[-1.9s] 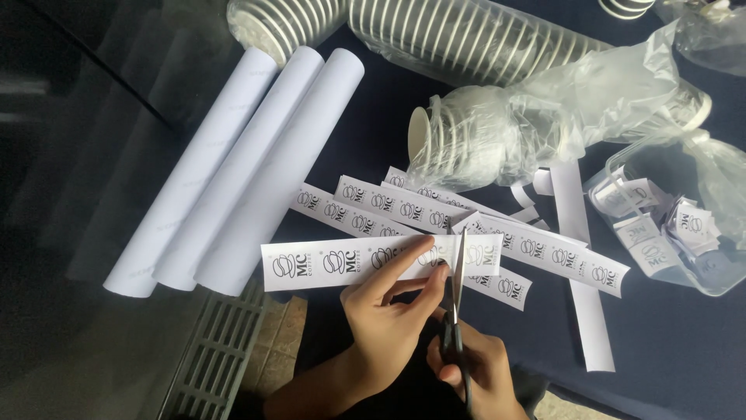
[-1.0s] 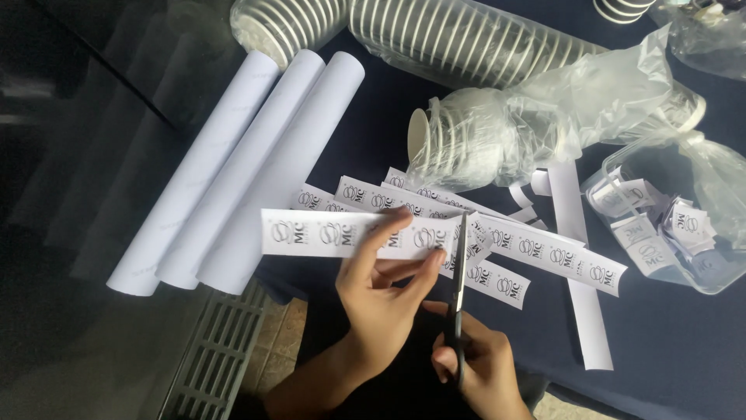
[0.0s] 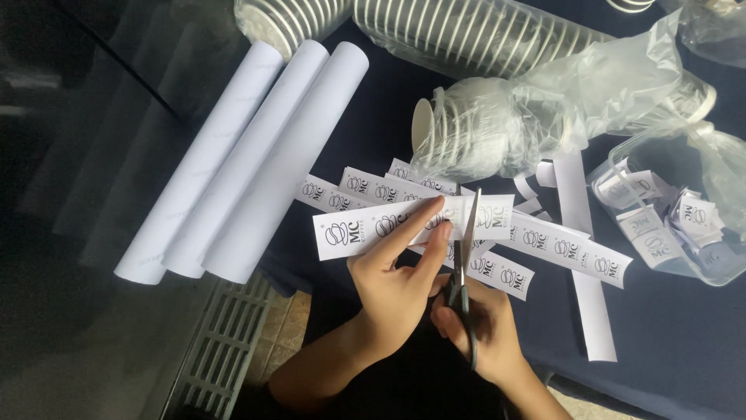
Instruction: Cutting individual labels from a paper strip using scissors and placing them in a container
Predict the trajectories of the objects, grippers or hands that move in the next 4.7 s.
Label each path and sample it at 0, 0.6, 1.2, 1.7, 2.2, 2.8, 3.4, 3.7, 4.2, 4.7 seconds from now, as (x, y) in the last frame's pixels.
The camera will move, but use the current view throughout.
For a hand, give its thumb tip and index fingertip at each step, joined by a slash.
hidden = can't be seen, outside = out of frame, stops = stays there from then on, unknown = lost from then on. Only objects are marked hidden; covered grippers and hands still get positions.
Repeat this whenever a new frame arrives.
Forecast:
black-handled scissors: (459, 280) (461, 277) (457, 262) (464, 258) (449, 249) (453, 257) (451, 254) (452, 251) (453, 250) (455, 266)
short strip of MC logo labels: (413, 224) (415, 223) (390, 214) (391, 163) (420, 179) (432, 198) (431, 196) (432, 195) (410, 198) (409, 196)
left hand: (446, 221)/(436, 202) (445, 222)/(439, 200) (443, 216)/(436, 191) (411, 174)/(422, 131) (437, 192)/(429, 166) (440, 211)/(427, 182) (441, 211)/(425, 184) (440, 208)/(424, 182) (441, 209)/(426, 185) (405, 206)/(418, 176)
right hand: (440, 308)/(430, 298) (441, 302)/(430, 298) (437, 289)/(436, 301) (447, 287)/(426, 278) (428, 282)/(419, 275) (431, 290)/(421, 282) (431, 287)/(420, 280) (434, 278)/(425, 284) (430, 275)/(431, 299) (436, 294)/(421, 299)

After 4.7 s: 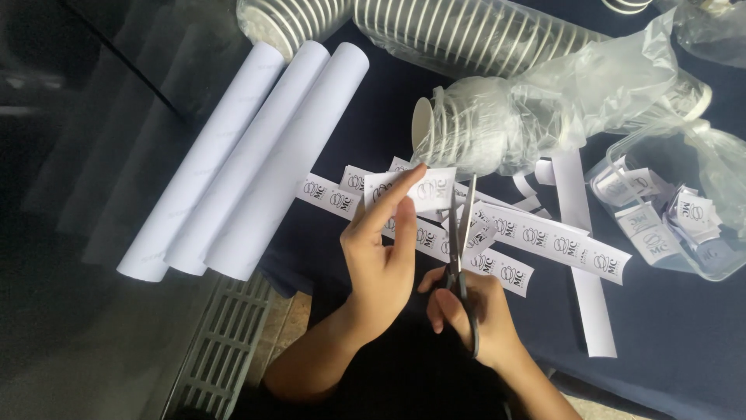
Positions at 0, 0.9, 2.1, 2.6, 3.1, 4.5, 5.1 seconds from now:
black-handled scissors: (456, 261) (443, 263) (440, 254) (516, 245) (485, 209) (616, 247) (590, 258)
short strip of MC logo labels: (410, 190) (446, 207) (434, 200) (423, 198) hidden hidden hidden
bunch of cut MC labels: (476, 231) (476, 231) (476, 231) (476, 231) (457, 211) (628, 169) (641, 189)
left hand: (407, 201)/(420, 170) (433, 217)/(422, 195) (426, 212)/(413, 192) (427, 208)/(428, 194) (433, 220)/(429, 185) (623, 176)/(654, 161) (673, 191)/(694, 157)
right hand: (437, 288)/(423, 295) (424, 289)/(414, 292) (419, 278)/(429, 312) (480, 270)/(483, 247) (473, 245)/(504, 220) (582, 274)/(610, 252) (574, 273)/(593, 259)

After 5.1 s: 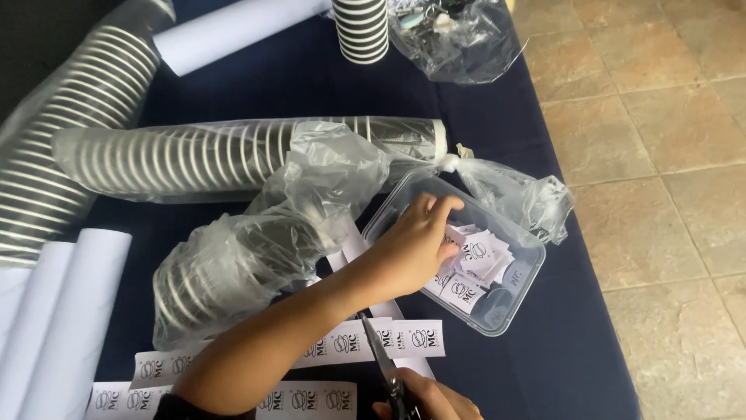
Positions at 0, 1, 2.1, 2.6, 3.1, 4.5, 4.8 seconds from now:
black-handled scissors: (388, 371) (397, 407) (495, 405) (402, 387) (441, 418) outside outside
long strip of MC logo labels: (305, 348) (279, 351) (235, 367) (233, 377) (264, 374) outside outside
left hand: (454, 250)/(457, 210) (252, 368)/(265, 350) (220, 388)/(225, 380) (191, 418)/(201, 410) (204, 408)/(184, 403) outside outside
right hand: (377, 398)/(388, 375) outside/(386, 408) (459, 385)/(488, 410) (340, 394)/(370, 401) (391, 399)/(414, 416) outside outside

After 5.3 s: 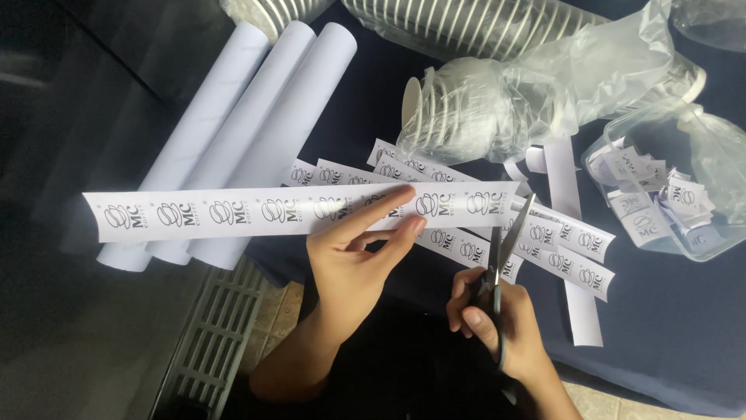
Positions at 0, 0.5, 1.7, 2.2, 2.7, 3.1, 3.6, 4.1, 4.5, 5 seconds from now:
black-handled scissors: (494, 278) (493, 273) (492, 267) (492, 262) (457, 282) (455, 279) (451, 277) (455, 274) (457, 276) (464, 272)
left hand: (422, 224)/(408, 192) (422, 235)/(410, 202) (418, 232)/(407, 198) (415, 226)/(402, 194) (430, 212)/(418, 181) (428, 214)/(419, 182) (423, 206)/(414, 176) (430, 206)/(423, 175) (427, 210)/(415, 177) (435, 226)/(426, 196)
right hand: (467, 309)/(458, 305) (465, 300)/(455, 301) (464, 291)/(458, 308) (460, 282)/(457, 309) (429, 316)/(431, 304) (430, 316)/(418, 283) (430, 311)/(425, 300) (434, 310)/(427, 299) (435, 311)/(432, 304) (443, 308)/(434, 302)

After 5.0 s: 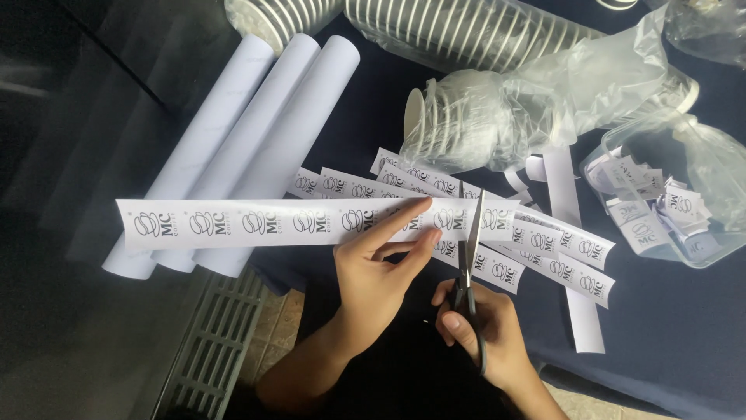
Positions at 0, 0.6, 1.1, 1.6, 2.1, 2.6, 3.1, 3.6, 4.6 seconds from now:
black-handled scissors: (465, 278) (463, 278) (462, 276) (462, 271) (465, 269) (445, 289) (446, 289) (454, 285) (452, 283)
long strip of MC logo labels: (317, 222) (316, 225) (311, 225) (310, 228) (301, 217) (300, 224) (318, 218) (329, 227) (332, 227)
left hand: (436, 232)/(427, 203) (429, 237)/(421, 206) (429, 235)/(419, 205) (430, 235)/(419, 205) (425, 226)/(411, 201) (415, 220)/(399, 190) (418, 220)/(405, 191) (432, 232)/(421, 201) (434, 237)/(424, 207)
right hand: (444, 313)/(435, 307) (444, 315)/(432, 309) (440, 303)/(438, 310) (441, 298)/(438, 310) (438, 296)/(436, 303) (424, 320)/(418, 315) (426, 326)/(417, 313) (433, 316)/(424, 310) (434, 317)/(425, 309)

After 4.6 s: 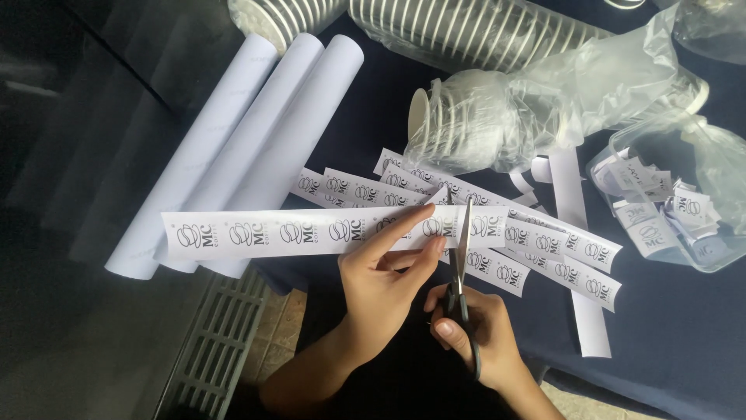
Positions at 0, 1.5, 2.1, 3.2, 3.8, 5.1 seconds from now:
black-handled scissors: (457, 287) (458, 265) (455, 269) (461, 277) (461, 271) (460, 280)
long strip of MC logo labels: (336, 230) (364, 221) (353, 209) (336, 231) (336, 228) (364, 213)
left hand: (439, 241)/(429, 210) (439, 231)/(433, 198) (425, 215)/(420, 189) (438, 235)/(428, 205) (437, 230)/(427, 202) (445, 221)/(441, 201)
right hand: (438, 322)/(429, 313) (440, 296)/(429, 295) (436, 297)/(428, 293) (447, 314)/(430, 301) (435, 295)/(437, 313) (438, 318)/(427, 299)

